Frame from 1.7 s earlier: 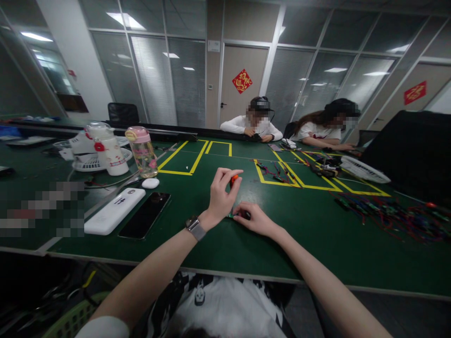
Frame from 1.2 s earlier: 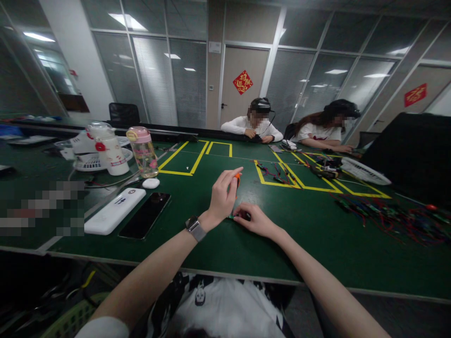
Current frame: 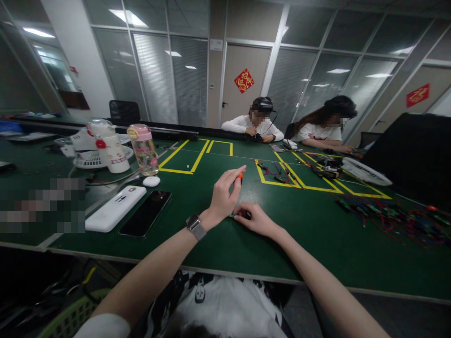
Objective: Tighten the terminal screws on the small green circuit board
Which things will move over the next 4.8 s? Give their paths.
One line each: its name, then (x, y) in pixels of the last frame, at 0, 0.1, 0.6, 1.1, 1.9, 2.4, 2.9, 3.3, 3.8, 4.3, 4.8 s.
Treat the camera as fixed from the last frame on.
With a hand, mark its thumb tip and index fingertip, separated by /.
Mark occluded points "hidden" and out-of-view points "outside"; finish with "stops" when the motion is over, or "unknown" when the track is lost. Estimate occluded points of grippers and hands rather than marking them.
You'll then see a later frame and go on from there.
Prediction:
left hand: (239, 179)/(248, 168) (239, 179)/(247, 167) (245, 181)/(249, 173) (242, 179)/(247, 169) (242, 179)/(247, 173) (243, 179)/(246, 172) (238, 178)/(247, 169) (243, 179)/(247, 172) (248, 181)/(249, 172) stops
right hand: (235, 218)/(234, 218) (235, 218)/(234, 217) (235, 218)/(234, 217) (235, 218)/(234, 217) (242, 201)/(241, 205) unknown

